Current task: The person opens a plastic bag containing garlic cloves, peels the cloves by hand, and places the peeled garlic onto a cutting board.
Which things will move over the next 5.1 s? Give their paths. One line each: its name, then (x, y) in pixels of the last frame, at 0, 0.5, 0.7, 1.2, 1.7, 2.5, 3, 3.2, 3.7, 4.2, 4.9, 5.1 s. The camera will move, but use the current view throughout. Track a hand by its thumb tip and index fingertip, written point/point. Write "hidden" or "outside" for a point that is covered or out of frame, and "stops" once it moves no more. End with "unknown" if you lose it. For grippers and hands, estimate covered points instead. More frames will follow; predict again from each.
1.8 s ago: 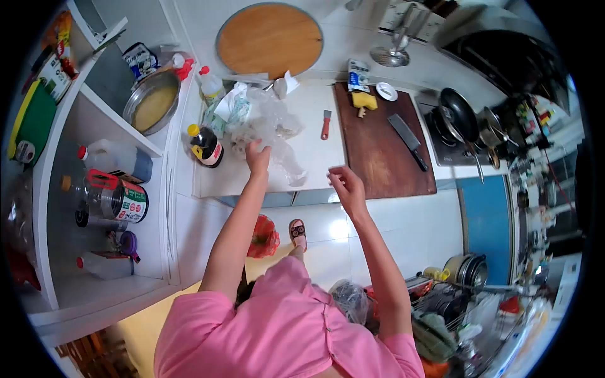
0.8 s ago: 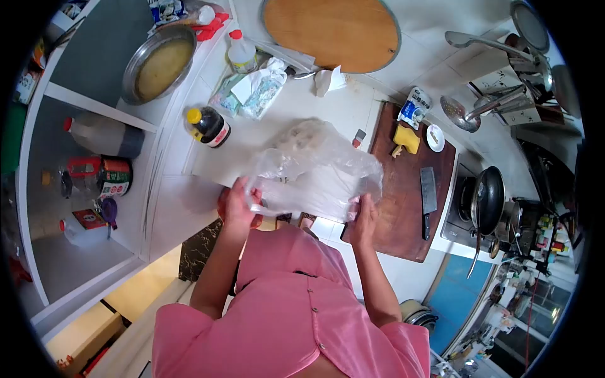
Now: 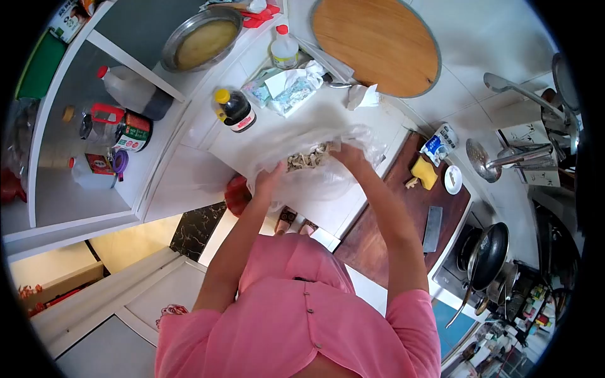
clear plastic bag of garlic: (314, 163) (329, 178) (329, 175) (310, 171) (304, 167) (309, 164) (314, 167) stops
garlic clove: hidden hidden hidden hidden hidden hidden (324, 176) (327, 180) (310, 169) (312, 170) (320, 175) (319, 178)
left hand: (282, 167)/(273, 168) (270, 161)/(276, 162) (262, 152)/(271, 155) (271, 141)/(273, 134) (270, 196)/(273, 194) (282, 184)/(281, 182) (313, 174)/(318, 172) (320, 181)/(326, 178) (303, 168)/(308, 167) (309, 175)/(314, 166) (317, 178)/(322, 171) (318, 180)/(321, 175)
right hand: (331, 152)/(337, 135) (372, 165)/(367, 162) (381, 170)/(375, 165) (340, 205)/(353, 188) (341, 163)/(344, 155) (302, 190)/(302, 179) (321, 199)/(322, 193) (323, 201)/(325, 197) (313, 180)/(313, 173) (320, 180)/(321, 167) (317, 181)/(324, 172) (316, 186)/(323, 176)

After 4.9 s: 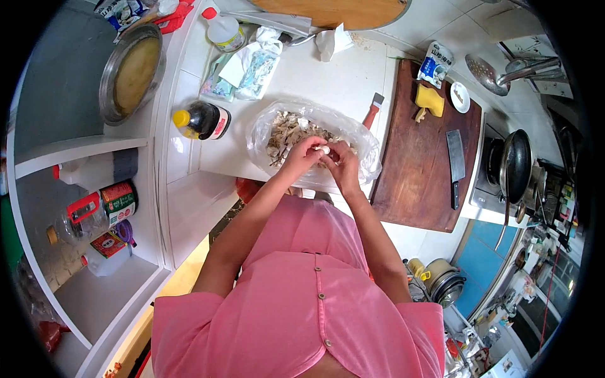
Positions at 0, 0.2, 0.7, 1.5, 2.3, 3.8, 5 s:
left hand: (322, 152)/(324, 143) (324, 156)/(325, 148) (322, 156)/(322, 157) (326, 154)/(321, 153) (314, 154)/(309, 150) (320, 153)/(318, 155) (318, 162)/(317, 161)
right hand: (323, 157)/(327, 144) (324, 163)/(327, 149) (323, 165)/(328, 159) (330, 148)/(327, 140) (332, 155)/(331, 140) (329, 159)/(329, 146) (331, 165)/(323, 150)

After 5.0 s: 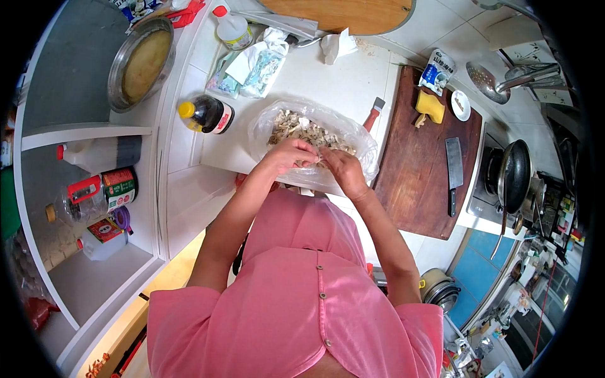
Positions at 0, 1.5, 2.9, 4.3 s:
garlic clove: (320, 155) (314, 154) (325, 150) (335, 147)
left hand: (316, 159)/(315, 158) (312, 154)/(309, 156) (321, 151)/(319, 149) (331, 154)/(330, 147)
right hand: (328, 164)/(322, 148) (325, 161)/(318, 145) (329, 157)/(326, 144) (334, 153)/(329, 144)

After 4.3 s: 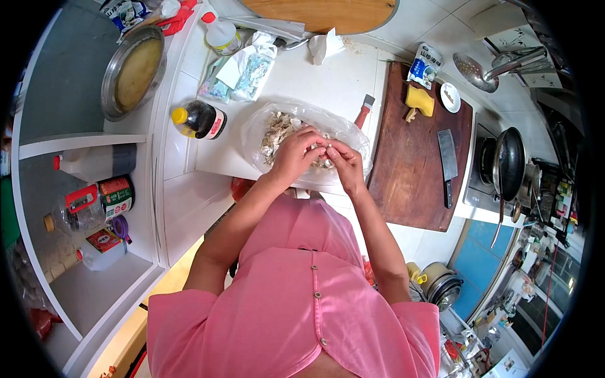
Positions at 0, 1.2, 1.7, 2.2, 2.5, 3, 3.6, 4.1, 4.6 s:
garlic clove: (327, 145) (330, 147) (329, 146) (331, 155) (328, 161) (333, 151) (330, 154) (331, 146) (326, 152)
left hand: (324, 151)/(322, 145) (316, 160)/(315, 156) (318, 150)/(320, 144) (323, 156)/(323, 152) (321, 163)/(319, 158) (309, 159)/(306, 153) (325, 159)/(320, 155) (312, 157)/(311, 153) (323, 155)/(321, 152)
right hand: (327, 150)/(321, 142) (339, 145)/(330, 140) (331, 149)/(327, 141) (329, 159)/(326, 155) (328, 164)/(324, 159) (337, 151)/(333, 146) (335, 150)/(330, 145) (338, 148)/(333, 142) (329, 157)/(329, 148)

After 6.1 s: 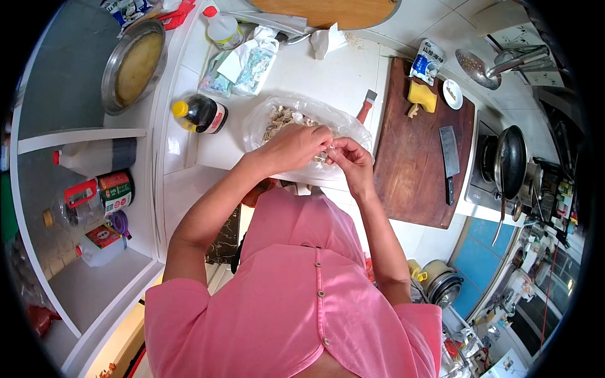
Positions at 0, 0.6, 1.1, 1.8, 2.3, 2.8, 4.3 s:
garlic clove: (331, 147) (333, 135) (326, 140) (323, 145) (334, 139) (327, 146) (329, 150)
left hand: (325, 148)/(321, 142) (320, 143)/(317, 139) (320, 142)/(318, 138) (317, 144)/(314, 143) (310, 142)/(307, 141) (322, 146)/(320, 144) (324, 148)/(328, 143)
right hand: (331, 150)/(329, 145) (338, 135)/(333, 131) (325, 144)/(325, 133) (322, 150)/(325, 140) (337, 142)/(335, 134) (328, 152)/(325, 140) (331, 151)/(324, 143)

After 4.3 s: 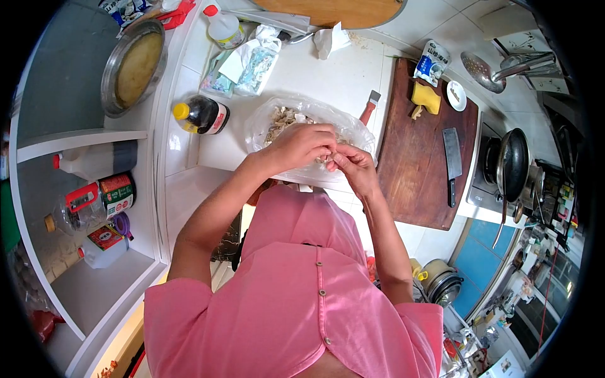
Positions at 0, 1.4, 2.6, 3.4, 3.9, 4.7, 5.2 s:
garlic clove: (333, 154) (338, 143) (335, 142) (331, 145) (330, 147) (334, 151) (332, 153)
left hand: (328, 153)/(332, 148) (329, 152)/(325, 146) (325, 146)/(321, 145) (327, 146)/(324, 148) (323, 150)/(321, 152) (311, 151)/(311, 147) (325, 153)/(326, 149)
right hand: (335, 155)/(327, 147) (342, 145)/(338, 134) (343, 145)/(338, 135) (335, 148)/(332, 141) (335, 148)/(330, 140) (331, 156)/(333, 149) (329, 158)/(330, 151)

